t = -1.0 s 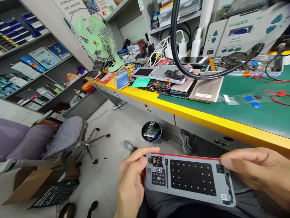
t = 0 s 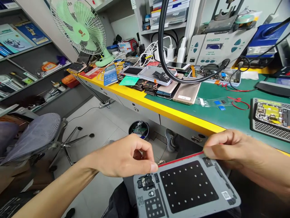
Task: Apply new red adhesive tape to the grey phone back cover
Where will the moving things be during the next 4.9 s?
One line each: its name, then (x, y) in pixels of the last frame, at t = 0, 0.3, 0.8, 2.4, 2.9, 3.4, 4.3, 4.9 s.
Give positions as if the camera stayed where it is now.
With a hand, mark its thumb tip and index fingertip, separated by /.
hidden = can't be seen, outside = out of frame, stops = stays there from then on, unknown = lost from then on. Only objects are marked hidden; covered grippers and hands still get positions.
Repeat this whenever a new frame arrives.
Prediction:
grey phone back cover: (186, 188) (184, 185) (170, 185) (183, 168) (185, 176) (185, 172) (180, 149) (180, 158)
roll of red adhesive tape: (206, 170) (205, 166) (205, 160) (220, 144) (222, 157) (219, 152) (223, 142) (215, 154)
left hand: (161, 167)/(148, 173) (146, 171)/(141, 177) (149, 171)/(156, 166) (175, 144)/(176, 153) (176, 145)/(173, 163) (173, 141)/(170, 159) (172, 136)/(179, 135) (174, 136)/(181, 140)
right hand: (203, 157)/(223, 168) (199, 152)/(221, 164) (190, 157)/(197, 167) (200, 140)/(209, 154) (190, 140)/(191, 149) (192, 137)/(193, 146) (198, 133)/(189, 137) (197, 137)/(200, 152)

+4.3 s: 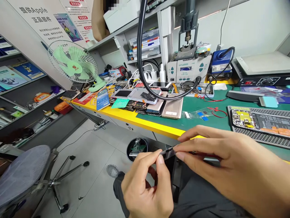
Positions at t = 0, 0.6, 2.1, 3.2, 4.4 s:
grey phone back cover: (169, 173) (169, 183) (166, 185) (173, 182) (171, 181)
roll of red adhesive tape: (204, 159) (197, 173) (187, 178) (193, 176) (193, 177)
left hand: (161, 159)/(165, 157) (161, 160)/(168, 163) (155, 157)/(163, 167) (161, 157)/(167, 163) (155, 157)/(162, 166)
right hand: (182, 152)/(175, 158) (179, 159)/(187, 173) (169, 154)/(177, 169) (172, 150)/(177, 165) (173, 154)/(178, 171)

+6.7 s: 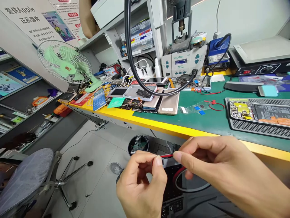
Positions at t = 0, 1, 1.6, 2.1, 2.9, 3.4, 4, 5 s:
grey phone back cover: (171, 184) (171, 185) (178, 185) (176, 186) (176, 186) (172, 181) (173, 184) (167, 171)
roll of red adhesive tape: (194, 178) (195, 180) (199, 178) (206, 180) (204, 179) (202, 177) (200, 179) (191, 165)
left hand: (158, 155)/(161, 163) (150, 162)/(157, 161) (168, 161)/(173, 160) (163, 162)/(168, 159) unknown
right hand: (172, 152)/(179, 170) (172, 153)/(182, 174) (178, 156)/(182, 173) (186, 160)/(190, 173) (186, 162)/(191, 171) (186, 164)/(190, 176) (186, 165)/(192, 177) (183, 155)/(191, 165)

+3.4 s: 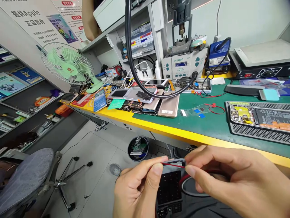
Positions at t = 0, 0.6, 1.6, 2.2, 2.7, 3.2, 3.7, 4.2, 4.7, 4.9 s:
grey phone back cover: (169, 187) (170, 189) (165, 175) (166, 176) (166, 175) (166, 177) (166, 178) (171, 184) (172, 181) (175, 181)
roll of red adhesive tape: (199, 183) (197, 185) (189, 170) (189, 169) (189, 168) (190, 169) (189, 170) (191, 174) (193, 174) (197, 175)
left hand: (159, 161)/(165, 161) (156, 161)/(164, 157) (155, 155)/(162, 155) (153, 156)/(160, 155) (154, 157)/(160, 156) (154, 156)/(159, 157) (153, 157)/(160, 157) (156, 158)/(161, 161) (165, 148)/(159, 160) (172, 148)/(166, 151)
right hand: (183, 169)/(187, 181) (184, 170)/(190, 182) (181, 160)/(189, 170) (176, 151)/(184, 161) (177, 150)/(184, 158) (178, 150)/(184, 159) (176, 152)/(184, 160) (174, 150)/(183, 159) (180, 155)/(184, 160) (184, 156)/(188, 161)

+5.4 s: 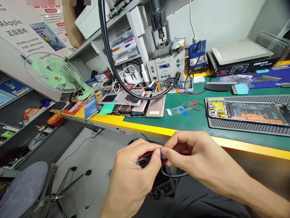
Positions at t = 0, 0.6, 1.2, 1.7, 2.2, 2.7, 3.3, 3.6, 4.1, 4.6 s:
grey phone back cover: (159, 174) (161, 177) (157, 163) (161, 161) (155, 170) (155, 166) (156, 154) (155, 160) stops
roll of red adhesive tape: (176, 165) (185, 171) (182, 157) (187, 165) (168, 169) (167, 165) (173, 159) (172, 169) (169, 165) (170, 164)
left hand: (160, 150)/(170, 154) (154, 155)/(156, 161) (157, 150)/(165, 154) (148, 154)/(155, 149) (148, 157)/(153, 163) (149, 152)/(153, 163) (149, 143)/(153, 144) (150, 148)/(155, 145) stops
right hand: (160, 153)/(164, 161) (169, 159)/(175, 163) (167, 146)/(175, 150) (168, 167)/(170, 173) (155, 146)/(165, 158) (155, 147)/(165, 156) (157, 145)/(161, 151) (156, 144)/(163, 156) (154, 142)/(161, 152) (157, 144)/(163, 152)

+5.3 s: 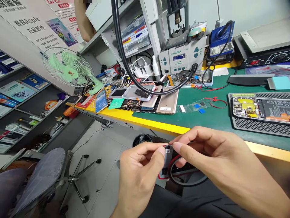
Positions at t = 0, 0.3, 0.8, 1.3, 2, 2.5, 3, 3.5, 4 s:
grey phone back cover: (167, 163) (166, 163) (166, 163) (167, 164) (169, 164) (169, 164) (171, 164) (171, 163) (172, 158)
roll of red adhesive tape: (188, 170) (188, 171) (189, 171) (190, 173) (192, 172) (191, 172) (189, 170) (192, 169) (197, 167)
left hand: (166, 146)/(170, 144) (165, 146)/(169, 146) (163, 147)/(167, 146) (163, 146)/(167, 151) (166, 144)/(169, 149) (166, 145)/(169, 149) (171, 147)/(169, 147) (170, 149)/(171, 152) (170, 143)/(168, 147)
right hand: (170, 143)/(176, 154) (169, 145)/(174, 155) (171, 147)/(175, 157) (173, 147)/(179, 156) (174, 148)/(178, 157) (174, 148)/(178, 157) (172, 146)/(174, 157) (176, 148)/(176, 160) (179, 148)/(176, 154)

